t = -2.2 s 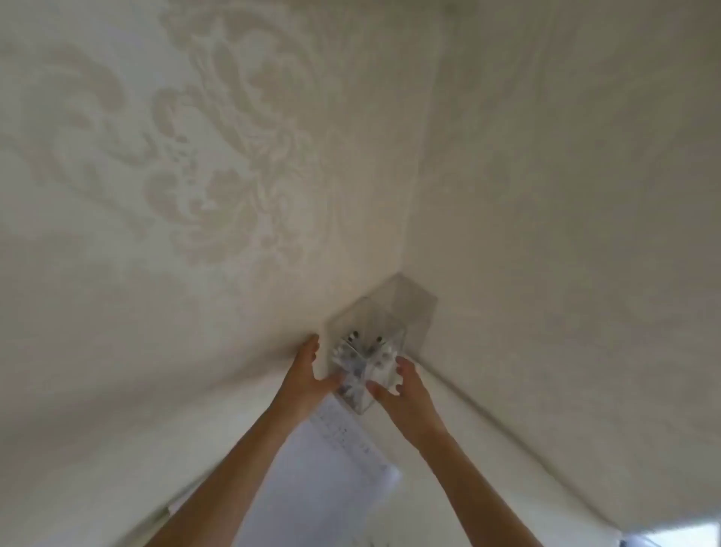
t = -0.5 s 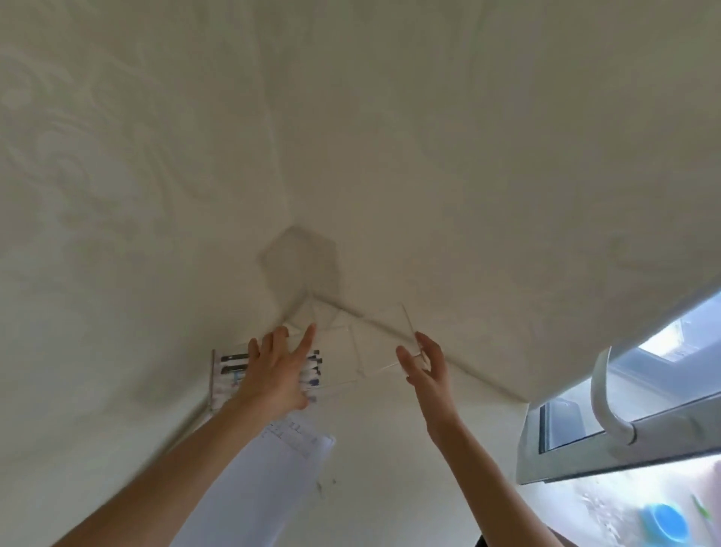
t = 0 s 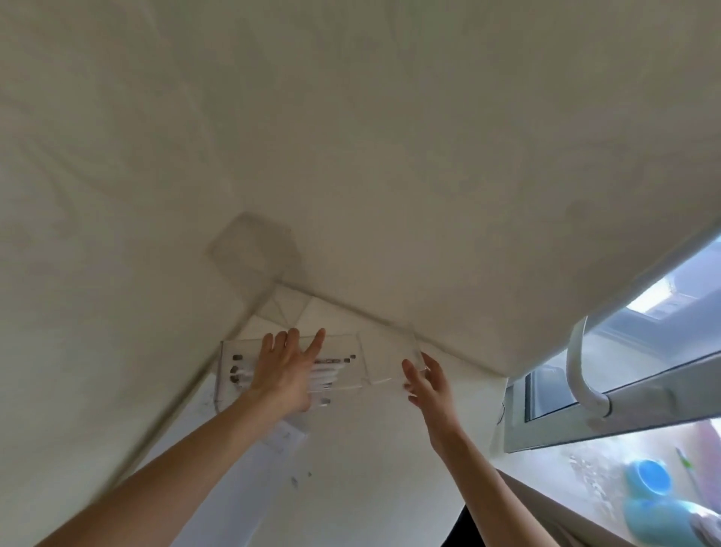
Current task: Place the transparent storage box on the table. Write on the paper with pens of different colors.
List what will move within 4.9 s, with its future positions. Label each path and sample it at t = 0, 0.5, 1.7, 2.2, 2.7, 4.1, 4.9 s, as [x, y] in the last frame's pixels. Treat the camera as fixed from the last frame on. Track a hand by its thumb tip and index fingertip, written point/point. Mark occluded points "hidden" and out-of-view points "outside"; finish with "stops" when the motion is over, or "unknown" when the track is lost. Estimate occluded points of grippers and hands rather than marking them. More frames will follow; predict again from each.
transparent storage box: [295, 370] [281, 370] [255, 352] [189, 384] [209, 398] [183, 359] [234, 312]
bunch of black and white pens: [295, 374] [355, 381] [348, 385] [382, 368] stops
left hand: [312, 390]/[323, 319] [314, 398]/[308, 324] [278, 385]/[295, 308] [240, 402]/[218, 310] [177, 413]/[192, 347] [200, 388]/[138, 360] [240, 341]/[200, 321]
right hand: [402, 364]/[412, 353] [390, 362]/[398, 348] [377, 367]/[384, 351] [326, 359]/[320, 348] [228, 403]/[247, 351] [282, 373]/[290, 357] [307, 366]/[309, 345]

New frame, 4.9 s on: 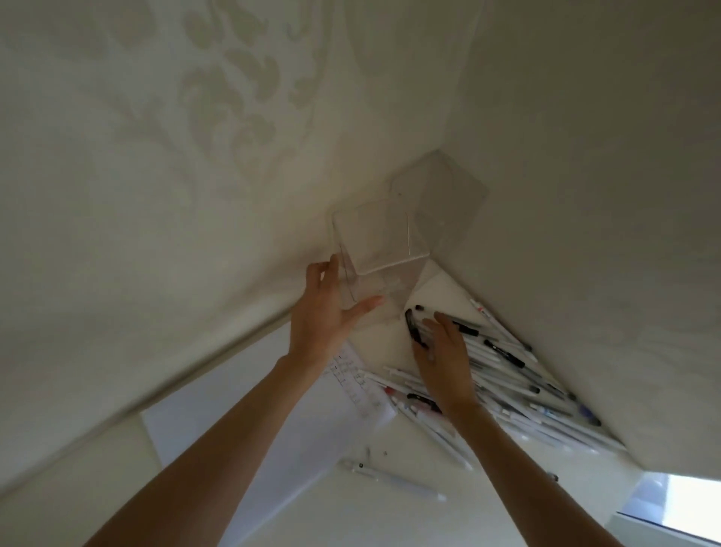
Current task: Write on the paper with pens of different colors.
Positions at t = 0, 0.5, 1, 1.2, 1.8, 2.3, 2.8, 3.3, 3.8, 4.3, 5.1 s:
transparent storage box: [377, 257] [380, 291] stops
stack of white paper: [276, 429] [261, 435] [265, 451] [285, 476] [312, 496] [328, 490] [318, 512] stops
white retractable pen: [394, 480] hidden hidden hidden hidden [404, 402] [360, 441] [323, 458] [302, 404] [291, 401] [291, 402]
left hand: [384, 294]/[343, 251] [277, 384]/[259, 352] [281, 389]/[258, 354] [277, 431]/[251, 398] [275, 514]/[261, 447] [271, 482]/[260, 447] [246, 528]/[260, 434] [241, 538]/[261, 441] [247, 514]/[263, 443] [247, 522]/[266, 443] [250, 516]/[267, 443]
right hand: [416, 344]/[424, 322] [336, 445]/[343, 419] [352, 419]/[375, 404] [385, 414]/[405, 401] [394, 451]/[400, 420] [430, 425]/[426, 399] [290, 442]/[337, 416] [309, 439]/[293, 418] [274, 397]/[286, 411] [270, 397]/[279, 407] [271, 398]/[284, 412]

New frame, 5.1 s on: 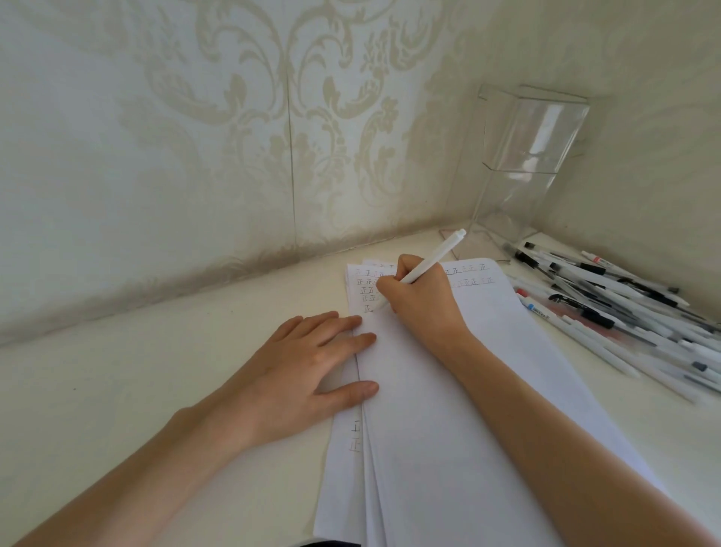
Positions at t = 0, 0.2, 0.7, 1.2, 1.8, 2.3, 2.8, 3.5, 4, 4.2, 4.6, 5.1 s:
white retractable pen: [421, 267] [432, 266] [352, 312] [299, 278] [295, 302] stops
white retractable pen: [580, 338] [580, 338] [580, 338] [580, 338] [567, 324] [514, 305] [423, 270] [428, 267] [428, 267] [428, 266] [432, 273] [342, 319]
left hand: [375, 386]/[381, 328] [374, 388]/[381, 327] [369, 369]/[369, 305] [307, 321]/[301, 301] [394, 413]/[409, 357] [388, 411]/[388, 329] [389, 397]/[388, 329] [383, 391]/[389, 327] [381, 391]/[388, 327] [384, 392]/[389, 327] [387, 391]/[385, 322] [373, 375]/[373, 338]
right hand: [384, 283]/[408, 286] [375, 257]/[399, 280] [366, 295]/[343, 268] [399, 278]/[374, 253] [546, 294]/[545, 289] [432, 305]/[467, 321] [368, 260]/[388, 281] [385, 281]/[402, 285] [385, 281]/[403, 285] [382, 283]/[402, 288] [376, 264]/[398, 277] [372, 302]/[341, 267]

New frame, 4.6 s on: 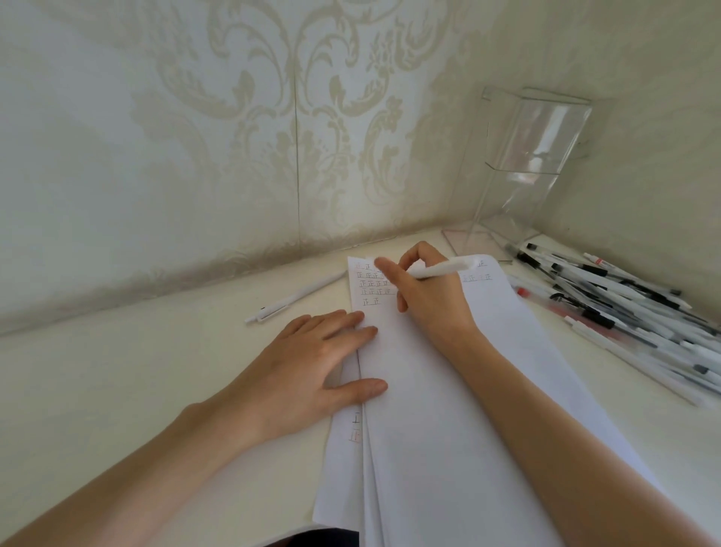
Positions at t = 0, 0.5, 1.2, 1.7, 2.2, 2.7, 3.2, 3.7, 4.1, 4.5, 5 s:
white retractable pen: [434, 270] [344, 312] [273, 272] [271, 293] stops
white pen with red label: [635, 362] [635, 362] [635, 362] [629, 364] [576, 312] [471, 294] [430, 268] [440, 260] stops
left hand: [387, 384]/[386, 317] [374, 367]/[375, 332] [254, 294]/[267, 285] [416, 433]/[434, 369] [398, 372]/[390, 334] [391, 373]/[382, 329] [392, 377]/[388, 325] [385, 372]/[389, 324] stops
right hand: [379, 260]/[400, 274] [374, 297]/[344, 262] [382, 290]/[354, 243] [583, 323]/[579, 308] [495, 283]/[502, 287] [412, 287]/[427, 270] [391, 253]/[399, 269] [393, 277]/[414, 280] stops

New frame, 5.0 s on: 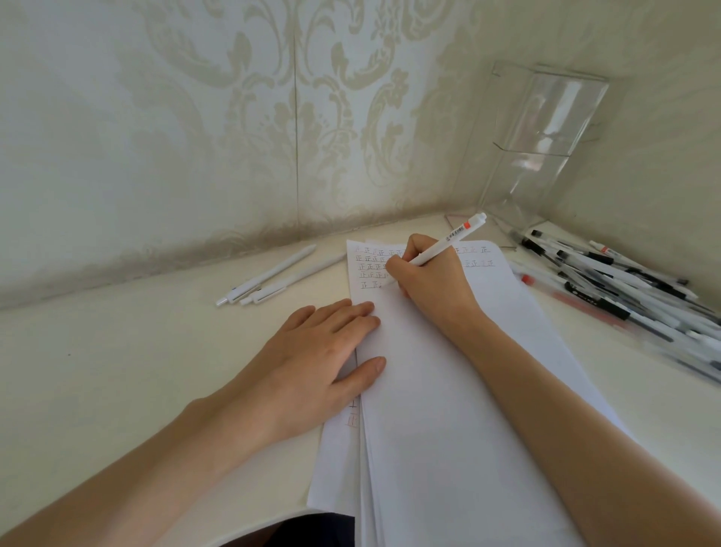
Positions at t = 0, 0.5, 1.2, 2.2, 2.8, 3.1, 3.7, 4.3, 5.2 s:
white pen with red label: [439, 246] [377, 296] [288, 257] [291, 264] stops
red gel pen: [576, 301] [576, 301] [576, 301] [572, 258] [428, 276] [440, 276] [477, 251] [441, 246] [439, 249]
left hand: [381, 356]/[387, 308] [390, 358]/[385, 279] [276, 280]/[286, 270] [492, 321]/[478, 312] [367, 306]/[379, 299] [401, 301]/[379, 312] [415, 350]/[400, 291] [403, 334]/[398, 287] [349, 295]/[357, 277]
right hand: [394, 263]/[411, 267] [392, 272]/[374, 244] [373, 267]/[366, 229] [575, 244]/[570, 248] [408, 257]/[416, 282] [416, 261]/[419, 289] [429, 247]/[431, 249] [397, 264]/[412, 267] [397, 266]/[412, 268]

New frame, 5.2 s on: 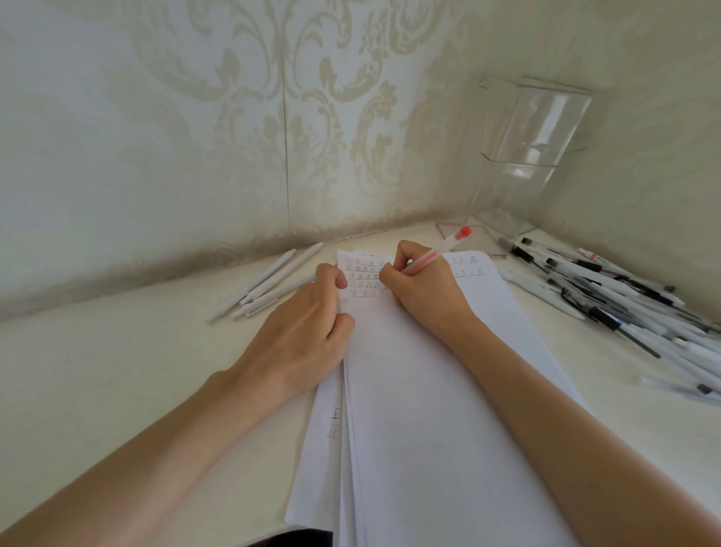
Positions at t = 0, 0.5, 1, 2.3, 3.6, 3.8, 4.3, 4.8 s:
red gel pen: [428, 258] [434, 252] [420, 259] outside hidden hidden hidden hidden
clear gel pen with black end: [685, 389] [685, 389] [685, 389] [685, 389] [720, 420] [659, 379] [418, 276] [439, 274]
left hand: [340, 305]/[347, 288] [349, 297]/[329, 298] [359, 300]/[333, 310] outside [624, 458]/[588, 407] [600, 396]/[581, 322] [380, 300]/[375, 306] [390, 303]/[366, 284]
right hand: [388, 275]/[403, 277] [401, 220]/[383, 262] [393, 234]/[393, 271] outside outside [698, 394]/[714, 397] [389, 276]/[406, 285] [416, 264]/[407, 275]

